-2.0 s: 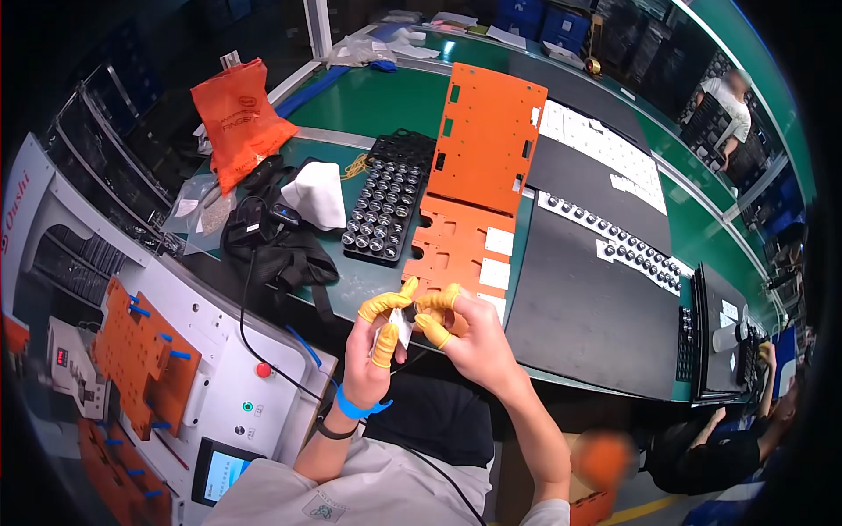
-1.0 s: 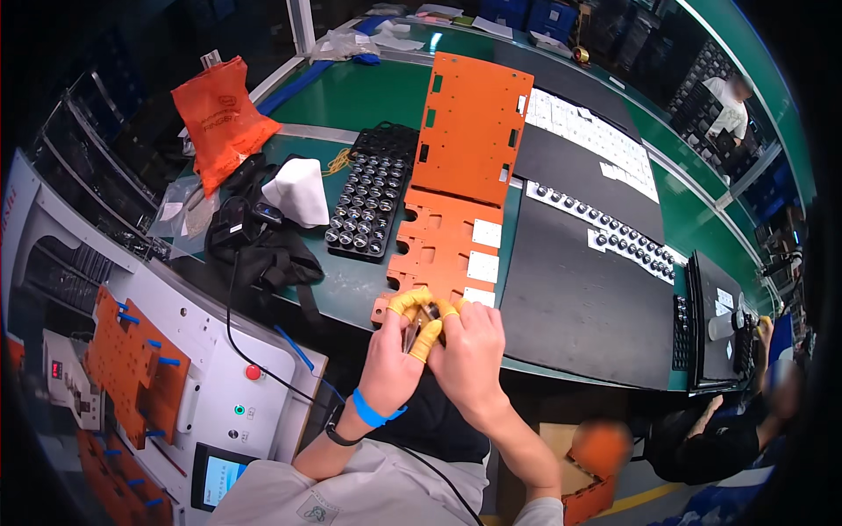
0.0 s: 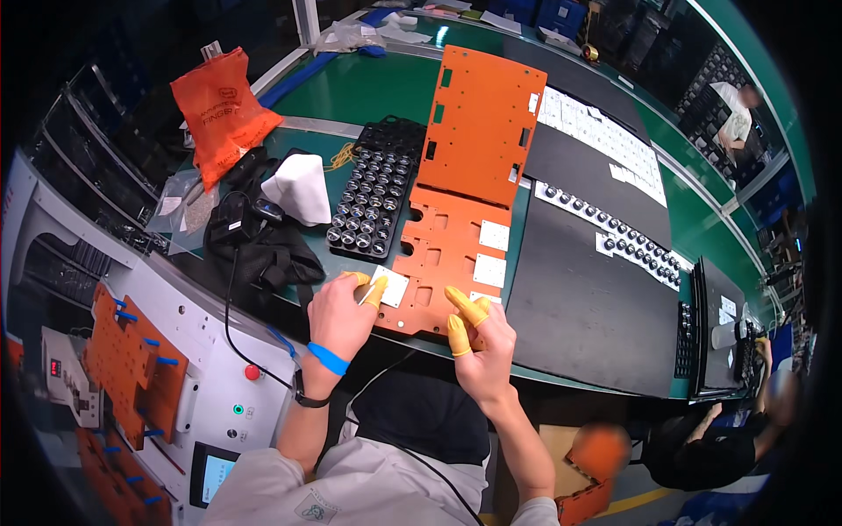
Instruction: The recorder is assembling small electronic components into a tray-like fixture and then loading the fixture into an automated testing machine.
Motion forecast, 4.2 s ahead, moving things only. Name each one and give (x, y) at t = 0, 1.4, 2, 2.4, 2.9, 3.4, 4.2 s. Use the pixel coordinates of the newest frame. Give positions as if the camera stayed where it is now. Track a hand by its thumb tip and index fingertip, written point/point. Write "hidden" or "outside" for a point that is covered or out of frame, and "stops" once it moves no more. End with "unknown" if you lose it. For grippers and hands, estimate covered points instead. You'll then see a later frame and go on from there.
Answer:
small white circuit board: hidden (350, 297) (388, 318) (398, 334) (400, 339) (415, 332) (383, 249)
small white circuit board: hidden (341, 332) (377, 353) (382, 365) hidden hidden hidden
round black lens component: hidden (376, 262) (415, 323) (415, 330) (414, 337) (419, 324) hidden
left hand: (376, 285)/(363, 283) (328, 283)/(368, 277) (371, 307)/(400, 288) (378, 313)/(414, 301) (388, 319)/(417, 308) (394, 312)/(415, 301) (377, 248)/(363, 249)
right hand: (448, 321)/(452, 289) (376, 269)/(389, 251) (424, 334)/(426, 308) (425, 343)/(424, 313) (428, 350)/(423, 322) (418, 349)/(426, 319) (419, 336)/(451, 289)

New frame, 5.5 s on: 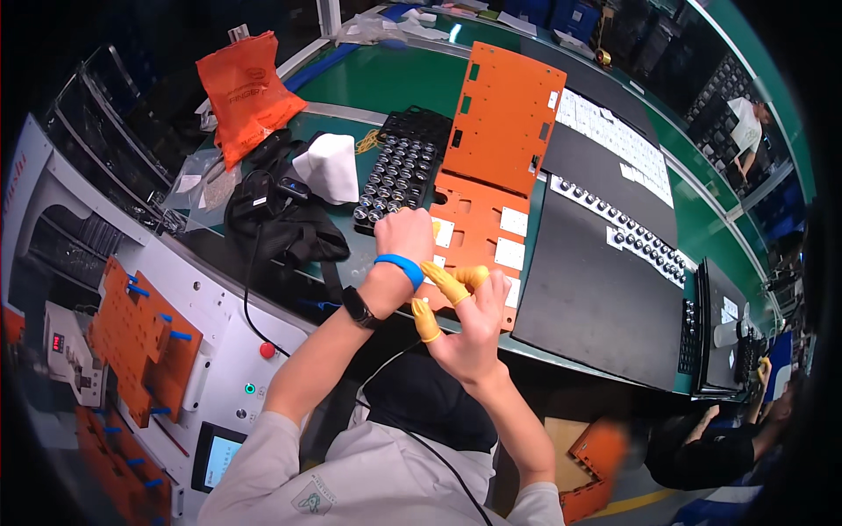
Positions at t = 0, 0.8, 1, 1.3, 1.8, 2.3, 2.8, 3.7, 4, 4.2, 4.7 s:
small white circuit board: hidden (346, 280) (356, 280) (361, 280) (400, 299) (437, 313) (457, 313) (459, 223) (455, 193) (457, 202) (453, 201)
round black lens component: hidden hidden (430, 180) (409, 237) (419, 296) (440, 307) (449, 308) hidden hidden hidden hidden
left hand: (420, 228)/(415, 231) (346, 264)/(380, 238) (357, 260)/(394, 250) (355, 262)/(390, 252) (384, 281)/(417, 261) (424, 292)/(447, 277) (424, 289)/(458, 275) (433, 219)/(418, 219) (422, 182)/(415, 183) (420, 188)/(415, 191) (422, 197)/(419, 198)
right hand: (416, 303)/(433, 270) (423, 180)/(437, 180) (427, 181)/(443, 180) (400, 246)/(411, 231) (425, 307)/(422, 285) (446, 322)/(449, 299) (447, 327)/(458, 297) (463, 288)/(464, 263) (473, 299)/(473, 287) (483, 304)/(483, 293) (483, 301)/(481, 287)

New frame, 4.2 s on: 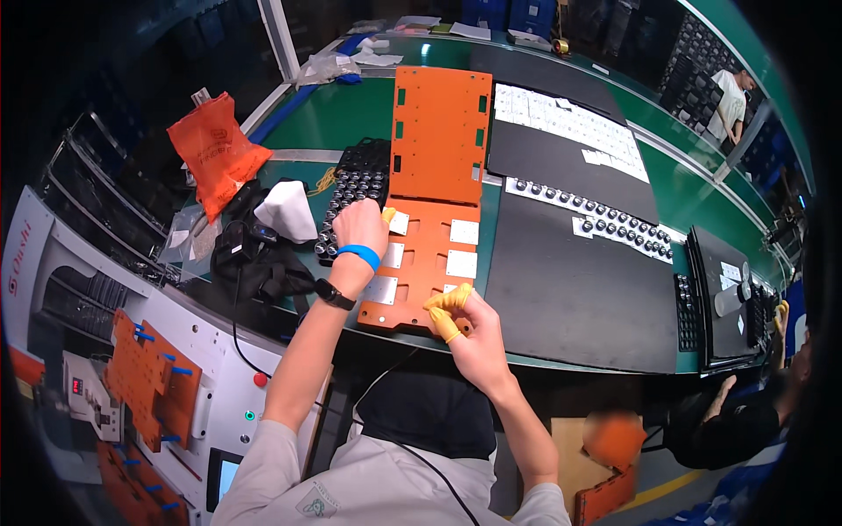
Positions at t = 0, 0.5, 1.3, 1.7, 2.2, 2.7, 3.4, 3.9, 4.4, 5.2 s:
orange hinged fixture: (435, 213) (435, 213) (440, 212) (428, 245) (427, 261) (451, 242) (538, 304) (483, 347) (480, 365) (474, 367)
left hand: (374, 215)/(371, 219) (380, 222)/(379, 224) (387, 210)/(386, 209) (345, 293)/(331, 286) (390, 334)/(365, 309) (421, 312)/(406, 281) (493, 322)/(499, 299) (454, 338)/(460, 289) (447, 348)/(445, 307) (444, 338)/(445, 308)
right hand: (432, 315)/(431, 305) (431, 312)/(428, 299) (467, 139)/(485, 132) (475, 189)/(486, 177) (450, 340)/(456, 300) (453, 307)/(452, 264) (589, 376)/(578, 346) (507, 448)/(510, 408) unknown

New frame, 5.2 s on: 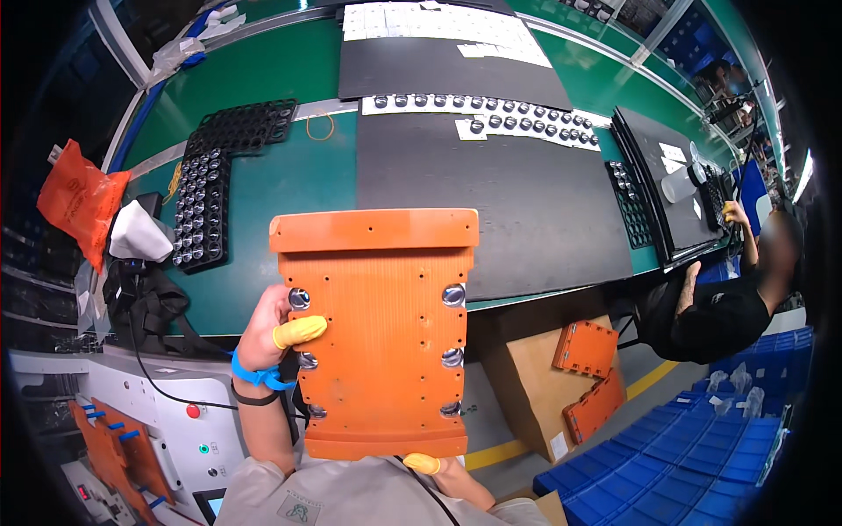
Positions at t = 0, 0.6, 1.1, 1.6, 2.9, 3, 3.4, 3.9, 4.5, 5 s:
orange hinged fixture: (379, 331) (382, 320) (385, 309) (389, 302) (385, 293) (385, 292) (391, 294) (395, 291) (380, 300) (232, 332)
left hand: (315, 320)/(312, 280) (327, 292)/(335, 276) (332, 288)/(343, 266) (343, 290)/(355, 272) (342, 299)/(356, 277) (343, 302)/(356, 276) (342, 309)/(353, 282) (344, 322)/(353, 276) (334, 320)/(333, 273) (194, 428)/(184, 386)

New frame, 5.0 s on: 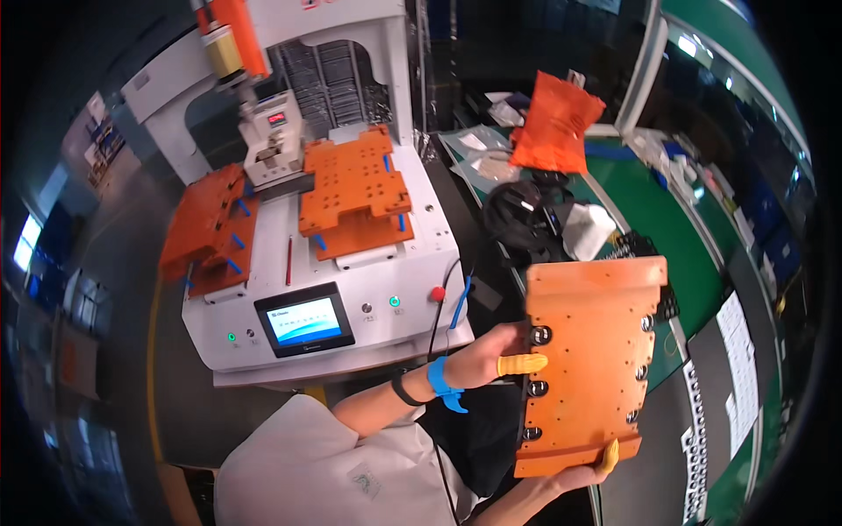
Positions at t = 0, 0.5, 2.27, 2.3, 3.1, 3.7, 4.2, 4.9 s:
orange hinged fixture: (589, 364) (445, 163) (352, 164) (348, 165) (348, 162) (353, 155) stops
left hand: (542, 359)/(560, 340) (399, 222)/(428, 220) (437, 343)/(457, 346) (446, 352)/(460, 346) (472, 389)/(476, 384) (412, 358)/(412, 355) (239, 277)/(249, 276) (178, 260)/(199, 269)
right hand: (617, 446)/(618, 417) (491, 164)/(493, 150) (352, 222)/(328, 186) (349, 221)/(327, 186) (338, 223)/(332, 192) (381, 299)/(381, 282) (394, 336)/(403, 307) (423, 305)/(432, 296)

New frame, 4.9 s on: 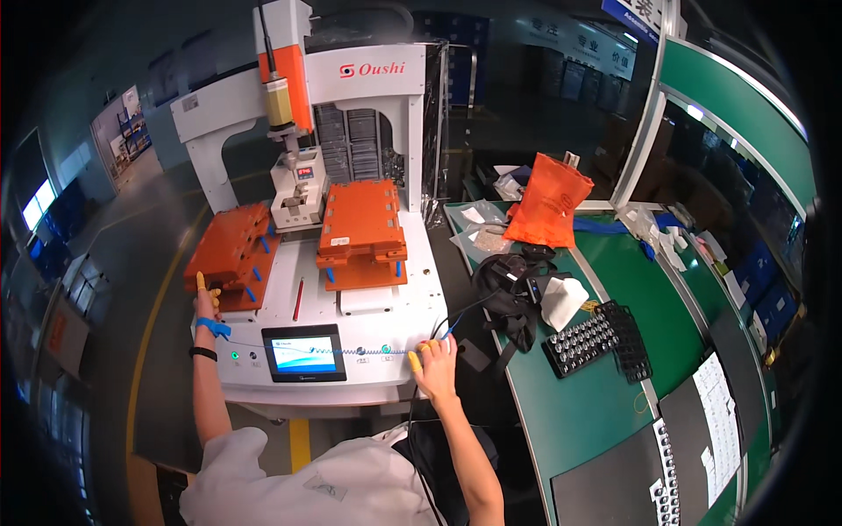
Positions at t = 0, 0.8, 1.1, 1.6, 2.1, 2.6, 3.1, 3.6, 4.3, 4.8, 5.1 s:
orange hinged fixture: (226, 245) (216, 237) (213, 240) (458, 337) (600, 428) (591, 429) (594, 425) (596, 426) (593, 415) (591, 408) (617, 405)
left hand: (197, 277)/(214, 289) (191, 231)/(199, 228) (192, 258)/(194, 245) (361, 346)/(382, 317) (545, 416)/(558, 414) (526, 407)/(542, 406) (539, 423)/(547, 403) (530, 434)/(537, 402) (526, 431)/(530, 397) (522, 422)/(528, 394) (528, 423)/(532, 397)
right hand: (410, 354)/(419, 347) (409, 351)/(414, 341) (414, 356)/(419, 343) (451, 453)/(490, 431) (519, 467)/(547, 448) (545, 483)/(570, 450) (610, 486)/(631, 478) (638, 490)/(652, 491) (532, 443)/(572, 423) (618, 403)/(633, 396) (704, 373)/(713, 374)

